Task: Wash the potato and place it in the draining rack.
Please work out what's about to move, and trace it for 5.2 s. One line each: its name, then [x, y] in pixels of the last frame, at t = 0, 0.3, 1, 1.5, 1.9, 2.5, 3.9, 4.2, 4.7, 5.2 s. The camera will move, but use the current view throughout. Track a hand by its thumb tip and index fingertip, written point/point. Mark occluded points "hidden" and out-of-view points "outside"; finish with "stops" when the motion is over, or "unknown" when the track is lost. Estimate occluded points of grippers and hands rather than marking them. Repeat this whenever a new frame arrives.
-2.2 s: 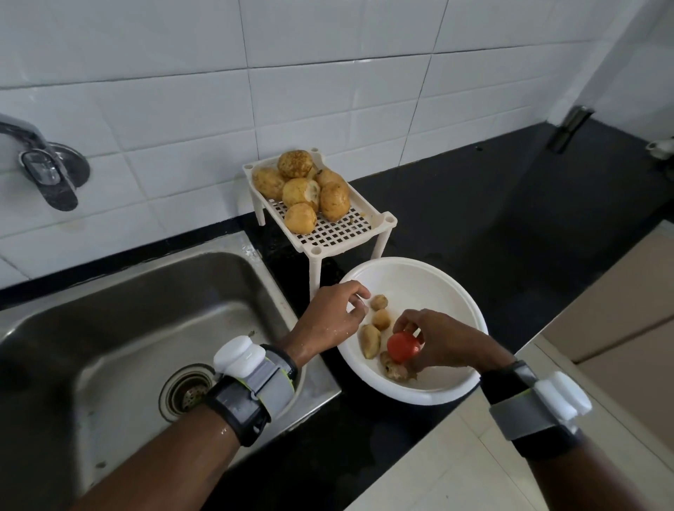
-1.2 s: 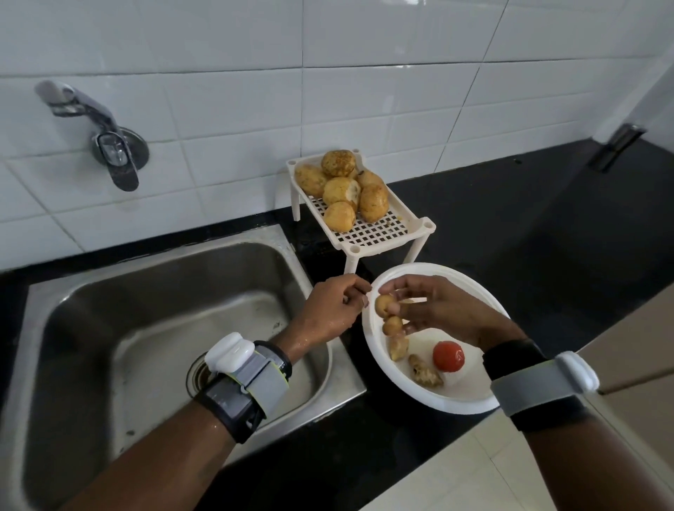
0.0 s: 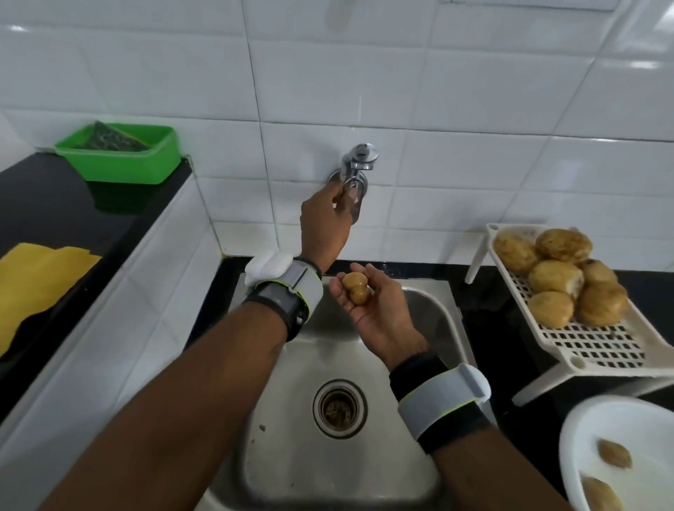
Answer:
small knobbly potato: [356, 288] [349, 289] [348, 318] [321, 295] [317, 302] hidden [345, 295] [350, 289] [320, 295] hidden
left hand: [351, 189]/[350, 191] [344, 187]/[345, 202] [348, 296]/[357, 298] [309, 286]/[324, 296] [310, 286]/[324, 299] [357, 262]/[357, 293] [342, 260]/[352, 292] [359, 278]/[369, 278] [309, 267]/[331, 295] [330, 277]/[344, 273]
right hand: [361, 267]/[347, 268] [352, 271]/[340, 272] [350, 296]/[332, 300] [338, 321]/[328, 312] [333, 298]/[325, 304] [339, 319]/[332, 314] [344, 307]/[331, 308] [348, 302]/[341, 308] [339, 287]/[329, 285] [334, 293]/[332, 291]

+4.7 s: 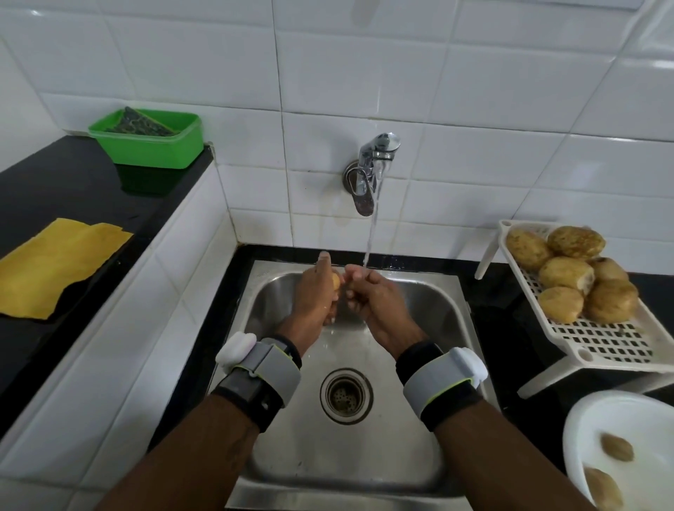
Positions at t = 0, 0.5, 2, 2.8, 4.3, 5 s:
small knobbly potato: [335, 281] hidden [383, 269] [610, 298] [646, 328] [646, 328]
small brown ginger piece: [617, 447] [617, 447] [617, 447] [617, 447] [625, 451] [551, 390]
left hand: [325, 255]/[345, 282] [344, 265]/[357, 262] [374, 261]/[382, 260] [498, 299]/[501, 305] [632, 440]/[642, 437] [540, 378]/[545, 379]
right hand: [353, 275]/[343, 273] [349, 280]/[345, 279] [377, 282]/[367, 262] [593, 311]/[605, 276] [635, 469]/[626, 432] [571, 397]/[550, 388]

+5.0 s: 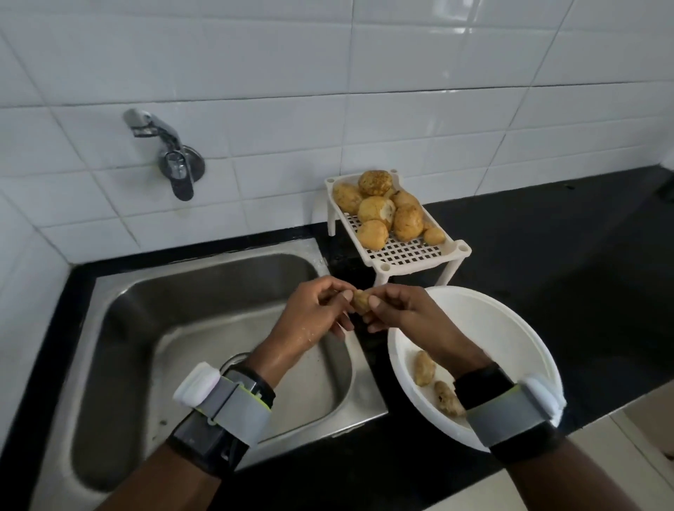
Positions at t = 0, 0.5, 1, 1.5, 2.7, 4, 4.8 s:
small brown ginger piece: [360, 301] hidden hidden hidden hidden hidden [230, 286]
left hand: [346, 294]/[353, 294] [170, 218]/[165, 210] [166, 164]/[170, 175] [158, 175]/[157, 182] [159, 173]/[160, 161] [168, 167]/[170, 146] [176, 185]/[163, 163]
right hand: [370, 301]/[359, 301] [204, 260]/[203, 260] [179, 242]/[174, 240] [181, 245]/[170, 249] [174, 257]/[167, 256] [177, 258]/[166, 269] [215, 290]/[216, 282]

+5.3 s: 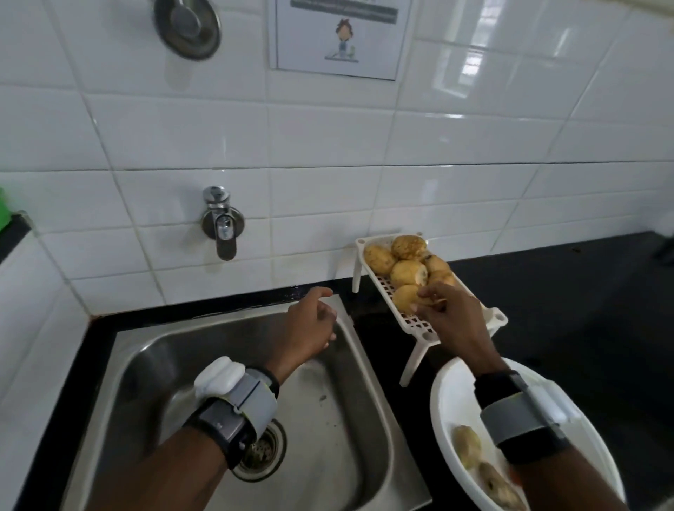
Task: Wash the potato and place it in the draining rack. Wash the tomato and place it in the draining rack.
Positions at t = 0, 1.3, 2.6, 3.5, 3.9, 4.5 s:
red tomato: hidden [478, 413] [233, 330] hidden hidden [236, 309]
small brown ginger piece: [427, 302] [420, 326] stops
left hand: [329, 310]/[333, 292] [391, 361]/[398, 351] [209, 221]/[213, 230] [229, 309]/[245, 311] [225, 309]/[233, 305] [225, 293]/[230, 295]
right hand: [411, 307]/[418, 297] [464, 428]/[462, 395] [220, 316]/[229, 313] [229, 319]/[226, 312] [227, 316]/[225, 302] [234, 321]/[231, 292]

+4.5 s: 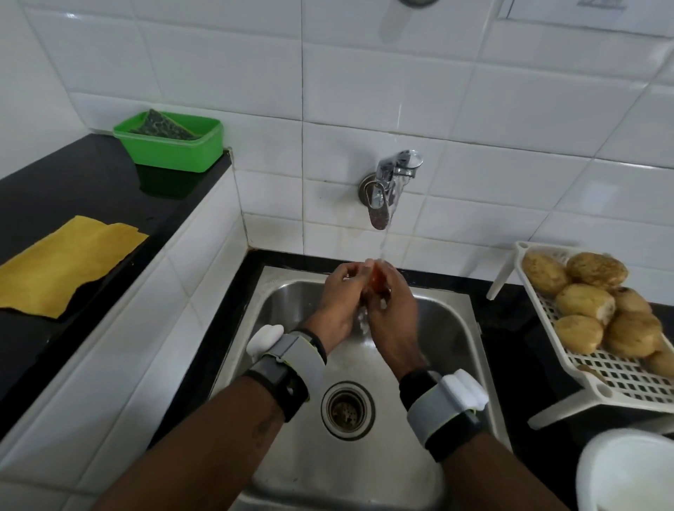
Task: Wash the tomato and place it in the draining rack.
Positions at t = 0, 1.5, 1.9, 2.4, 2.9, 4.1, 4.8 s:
red tomato: [375, 279] [374, 280] [376, 286] [366, 294] [376, 302] [374, 307] [372, 296]
left hand: [370, 261]/[372, 265] [364, 258]/[367, 266] [378, 267]/[371, 287] [355, 268]/[358, 285] [373, 282]/[367, 302] [374, 286]/[383, 303] [369, 276]/[380, 277]
right hand: [371, 291]/[375, 262] [359, 291]/[370, 262] [361, 294]/[367, 278] [353, 309]/[358, 287] [363, 300]/[366, 290] [383, 282]/[366, 282] [365, 314]/[368, 266]

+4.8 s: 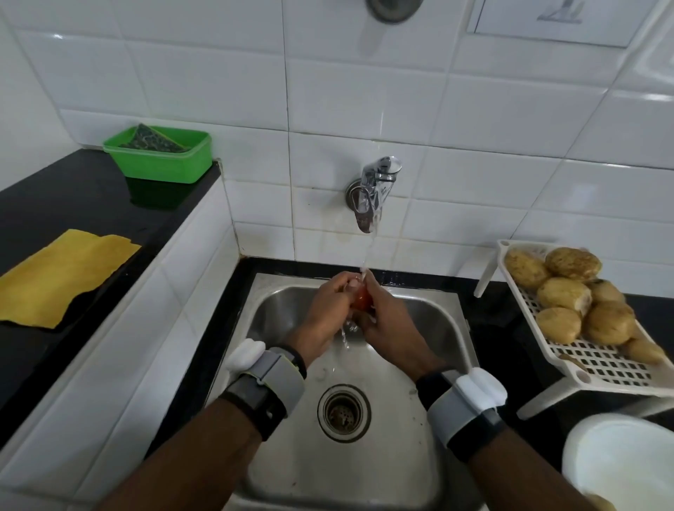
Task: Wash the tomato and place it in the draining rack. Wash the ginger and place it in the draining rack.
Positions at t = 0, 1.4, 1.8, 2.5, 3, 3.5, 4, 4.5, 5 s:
red tomato: [361, 297] [359, 282] [363, 270] [461, 319] [619, 355] [608, 366] stops
pale oblong ginger piece: [598, 503] [598, 503] [598, 503] [598, 503] [598, 503] [598, 503] [598, 503] [601, 475] [424, 311]
left hand: [358, 278]/[368, 279] [369, 285]/[364, 272] [370, 274]/[363, 260] [454, 306]/[453, 329] [555, 333]/[562, 354] [570, 342]/[577, 363] [629, 454]/[626, 466] [583, 438]/[580, 448] [398, 308]/[403, 298]
right hand: [356, 315]/[357, 268] [349, 299]/[353, 278] [354, 292]/[356, 263] [461, 336]/[471, 303] [623, 362]/[634, 338] [643, 372]/[631, 356] [615, 504]/[615, 478] [594, 480]/[601, 453] [417, 321]/[422, 300]

